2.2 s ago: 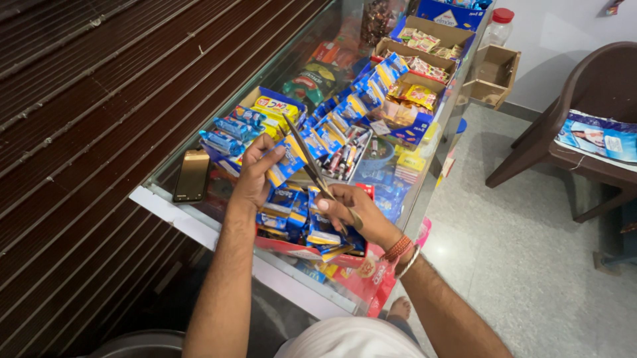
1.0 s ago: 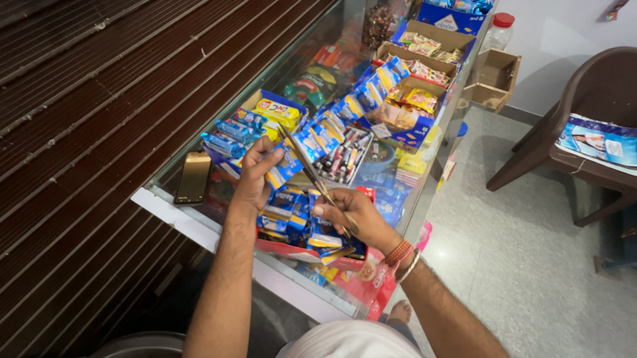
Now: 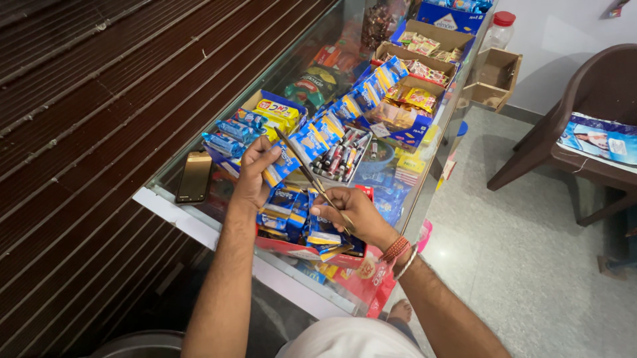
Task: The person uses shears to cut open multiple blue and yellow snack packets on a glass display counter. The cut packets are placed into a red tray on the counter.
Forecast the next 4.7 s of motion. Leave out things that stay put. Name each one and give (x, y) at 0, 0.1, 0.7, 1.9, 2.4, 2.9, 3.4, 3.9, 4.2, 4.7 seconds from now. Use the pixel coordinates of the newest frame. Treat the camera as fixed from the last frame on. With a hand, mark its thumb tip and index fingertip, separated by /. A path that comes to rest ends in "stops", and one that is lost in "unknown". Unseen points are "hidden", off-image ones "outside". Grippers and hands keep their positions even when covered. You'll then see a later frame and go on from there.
metal shears with brass handles: (315, 181) (314, 181) (318, 179) (323, 176) (329, 175) (327, 175) (327, 176) (328, 160) (337, 152) (363, 144)
long strip of blue and yellow packets: (347, 108) (345, 115) (345, 115) (345, 115) (345, 115) (345, 115) (350, 113) (389, 85) (389, 93) (391, 92)
blue and yellow snack packet: (281, 164) (278, 163) (269, 150) (292, 197) stops
left hand: (278, 148)/(270, 153) (275, 147)/(269, 155) (256, 145)/(255, 149) (282, 176)/(274, 176) (305, 159)/(294, 153) (314, 167)/(297, 153) (307, 166)/(300, 159) (307, 157)/(303, 152) (301, 160)/(299, 156) (287, 157)/(286, 156)
right hand: (314, 211)/(317, 211) (313, 211)/(318, 211) (316, 210)/(317, 208) (319, 206)/(320, 206) (323, 202)/(323, 204) (321, 202)/(322, 202) (320, 203)/(321, 203) (326, 192)/(324, 191) (336, 184)/(334, 183) (359, 170)/(355, 166)

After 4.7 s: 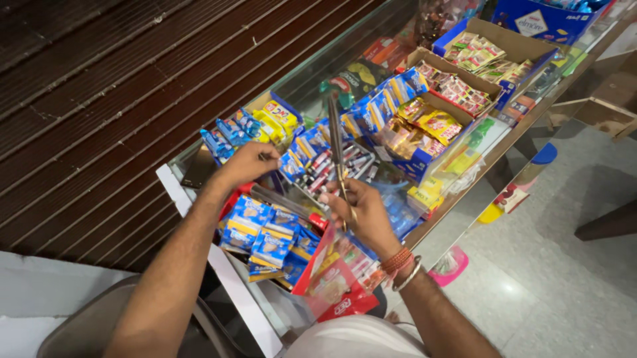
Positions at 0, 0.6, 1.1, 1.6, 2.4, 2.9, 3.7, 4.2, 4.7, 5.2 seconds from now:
metal shears with brass handles: (339, 169) (340, 168) (333, 166) (329, 187) (329, 161) (326, 166) stops
long strip of blue and yellow packets: (358, 119) (356, 107) (343, 119) (333, 122) (345, 111) (345, 120) (346, 123) (345, 122) (345, 122) (344, 117)
pair of blue and yellow snack packets: (297, 159) (298, 136) (256, 152) (245, 134) (280, 140) (279, 148) stops
left hand: (278, 165)/(279, 164) (273, 132)/(279, 132) (253, 132)/(258, 113) (239, 118)/(239, 101) (254, 143)/(273, 122) (257, 146)/(279, 133) (260, 148)/(285, 133) stops
right hand: (325, 198)/(328, 191) (329, 199)/(333, 192) (324, 197)/(324, 193) (335, 209)/(337, 221) (334, 185)/(329, 194) (329, 190)/(326, 197) (326, 188)/(323, 196) (328, 188)/(322, 191) (325, 193)/(320, 191) (324, 195)/(320, 192)

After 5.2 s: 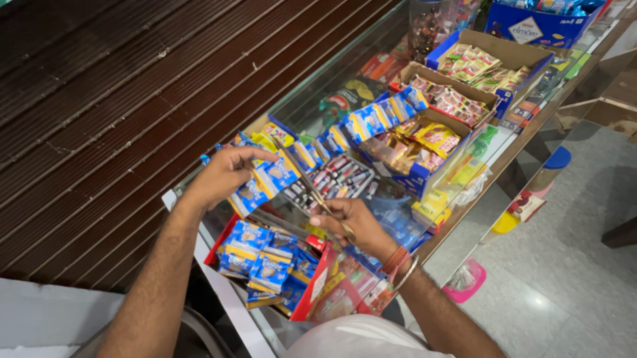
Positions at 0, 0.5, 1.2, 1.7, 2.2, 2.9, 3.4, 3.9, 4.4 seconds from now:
metal shears with brass handles: (315, 193) (315, 192) (310, 198) (308, 201) (314, 205) (325, 212) (345, 211) (344, 215) (344, 229)
pair of blue and yellow snack packets: (265, 184) (260, 188) (232, 209) (253, 225) (258, 240) (261, 247) stops
left hand: (250, 178)/(274, 161) (247, 181)/(270, 164) (220, 202)/(237, 192) (243, 239)/(253, 220) (255, 250)/(255, 237) (262, 241)/(258, 228) (241, 224)/(234, 209) (223, 229)/(224, 220) (225, 258)/(228, 259)
right hand: (315, 221)/(312, 218) (314, 221)/(313, 218) (309, 230)/(312, 224) (303, 232)/(308, 223) (307, 236)/(314, 226) (315, 245)/(323, 233) (330, 241)/(347, 229) (326, 243)/(346, 233) (331, 265)/(348, 246)

